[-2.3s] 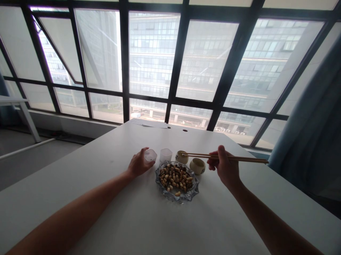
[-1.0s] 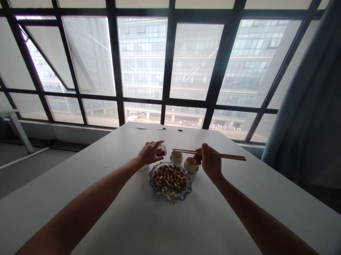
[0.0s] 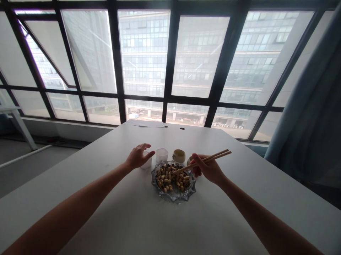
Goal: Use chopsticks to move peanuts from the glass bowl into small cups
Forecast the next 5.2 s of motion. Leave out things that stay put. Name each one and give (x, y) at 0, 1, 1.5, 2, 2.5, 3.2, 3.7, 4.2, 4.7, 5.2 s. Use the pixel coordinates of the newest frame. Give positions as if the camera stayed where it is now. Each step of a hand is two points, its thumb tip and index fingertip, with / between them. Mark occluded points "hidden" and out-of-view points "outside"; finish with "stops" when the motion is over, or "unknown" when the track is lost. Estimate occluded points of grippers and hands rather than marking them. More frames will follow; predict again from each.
pair of wooden chopsticks: (202, 161) (196, 167) (197, 167) (197, 171) (205, 158) (216, 165) (201, 173) (204, 164) (208, 157) (208, 159)
left hand: (155, 152)/(151, 148) (151, 161)/(146, 151) (151, 162)/(146, 151) (151, 162)/(146, 151) (150, 162)/(146, 152) (150, 162)/(146, 152) (150, 162)/(146, 152) (150, 162)/(146, 151) (150, 164)/(147, 151) (147, 162)/(143, 150)
right hand: (193, 154)/(192, 165) (184, 162)/(186, 173) (185, 161)/(187, 173) (181, 166)/(185, 179) (202, 146)/(199, 157) (195, 158)/(196, 169) (183, 171)/(193, 181) (189, 158)/(191, 168) (200, 146)/(198, 158) (199, 149)/(196, 159)

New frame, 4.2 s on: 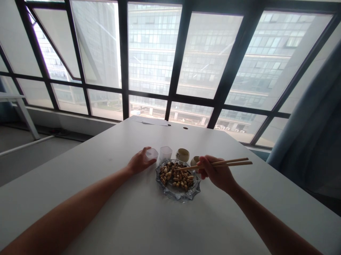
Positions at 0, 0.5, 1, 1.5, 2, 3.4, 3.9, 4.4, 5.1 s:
pair of wooden chopsticks: (214, 165) (218, 158) (219, 160) (221, 158) (221, 157) (214, 172) (210, 181) (215, 191) (210, 178)
left hand: (155, 160)/(151, 148) (155, 162)/(152, 148) (151, 159)/(148, 147) (154, 157)/(151, 146) (172, 154)/(168, 141) (170, 155)/(169, 142) (154, 153)/(150, 145) (153, 159)/(149, 148) (154, 160)/(150, 149)
right hand: (200, 158)/(199, 169) (211, 147)/(207, 158) (210, 149)/(205, 160) (214, 146)/(207, 158) (215, 146)/(208, 157) (204, 163)/(202, 175) (206, 169)/(201, 182) (198, 179)/(199, 189) (213, 166)/(203, 176)

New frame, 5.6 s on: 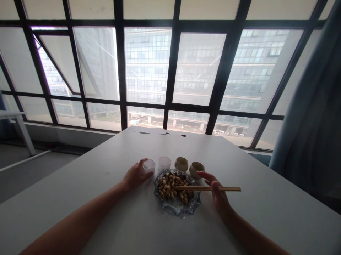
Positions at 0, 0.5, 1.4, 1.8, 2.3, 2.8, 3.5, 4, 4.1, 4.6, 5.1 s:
pair of wooden chopsticks: (208, 188) (208, 189) (210, 195) (211, 196) (211, 188) (211, 188) (203, 193) (212, 189) (209, 189) (212, 185) (221, 190)
right hand: (216, 181)/(200, 175) (207, 188)/(204, 175) (205, 182)/(200, 188) (198, 185)/(199, 192) (203, 177)/(204, 189) (197, 181)/(199, 190) (190, 187)/(191, 193) (203, 175)/(205, 192) (200, 178)/(202, 193) (199, 180)/(203, 190) (203, 181)/(211, 200)

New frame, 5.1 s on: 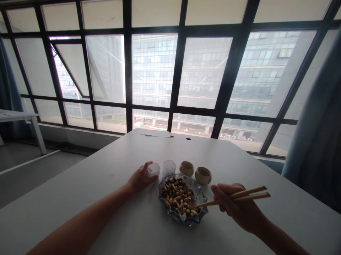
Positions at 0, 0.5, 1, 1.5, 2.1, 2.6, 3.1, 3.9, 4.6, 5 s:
pair of wooden chopsticks: (230, 199) (215, 201) (216, 197) (222, 190) (221, 189) (216, 194) (214, 199) (216, 197) (218, 190) (220, 201)
right hand: (211, 188)/(219, 209) (199, 193)/(203, 208) (209, 183)/(209, 199) (210, 180)/(211, 193) (209, 181)/(212, 193) (206, 184)/(208, 196) (205, 188)/(209, 201) (201, 191)/(207, 203) (210, 181)/(211, 192) (204, 192)/(211, 207)

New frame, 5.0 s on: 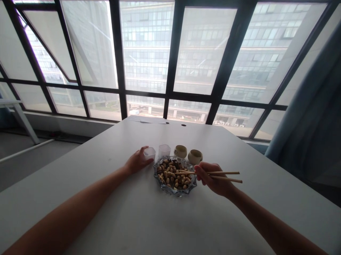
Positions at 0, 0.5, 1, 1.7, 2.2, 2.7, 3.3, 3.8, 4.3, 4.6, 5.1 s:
pair of wooden chopsticks: (207, 175) (206, 173) (211, 171) (211, 162) (219, 176) (218, 174) (218, 170) (220, 168) (192, 151) (215, 156) (205, 158)
translucent hexagonal plastic cup: (164, 152) (164, 152) (164, 152) (164, 152) (164, 152) (164, 152) (165, 150) (166, 145) (166, 148) (165, 150) (164, 151)
left hand: (152, 159)/(149, 148) (152, 160)/(149, 148) (152, 160)/(148, 148) (152, 160)/(149, 148) (152, 160)/(150, 147) (151, 158)/(145, 145) (169, 153)/(165, 140) (166, 152)/(170, 137) (170, 153)/(170, 138) (169, 154)/(168, 141) (155, 152)/(152, 146)
right hand: (194, 168)/(200, 180) (194, 165)/(198, 177) (197, 164)/(201, 174) (208, 152)/(205, 161) (204, 166)/(204, 173) (205, 164)/(205, 173) (206, 162)/(205, 171) (209, 157)/(207, 167) (184, 145)/(185, 153) (203, 146)/(205, 162) (197, 150)/(197, 161)

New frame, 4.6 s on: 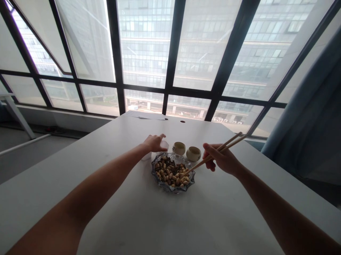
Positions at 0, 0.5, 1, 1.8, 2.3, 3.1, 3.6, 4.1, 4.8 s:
pair of wooden chopsticks: (214, 154) (203, 156) (200, 160) (204, 166) (213, 151) (212, 169) (218, 160) (217, 161) (210, 162)
translucent hexagonal plastic cup: (146, 156) (146, 156) (145, 151) (145, 152) (145, 151) (145, 151) (143, 150) stops
left hand: (167, 150)/(166, 138) (153, 149)/(149, 142) (149, 154)/(144, 143) (149, 155)/(145, 144) (148, 155)/(145, 144) (149, 155)/(144, 144) (146, 155)/(145, 143) stops
right hand: (202, 144)/(203, 160) (195, 148)/(196, 159) (190, 154)/(191, 165) (190, 162)/(193, 174) (210, 139)/(206, 150) (194, 161)/(201, 169) (202, 152)/(199, 161) (202, 151)/(199, 160) (197, 155)/(198, 165)

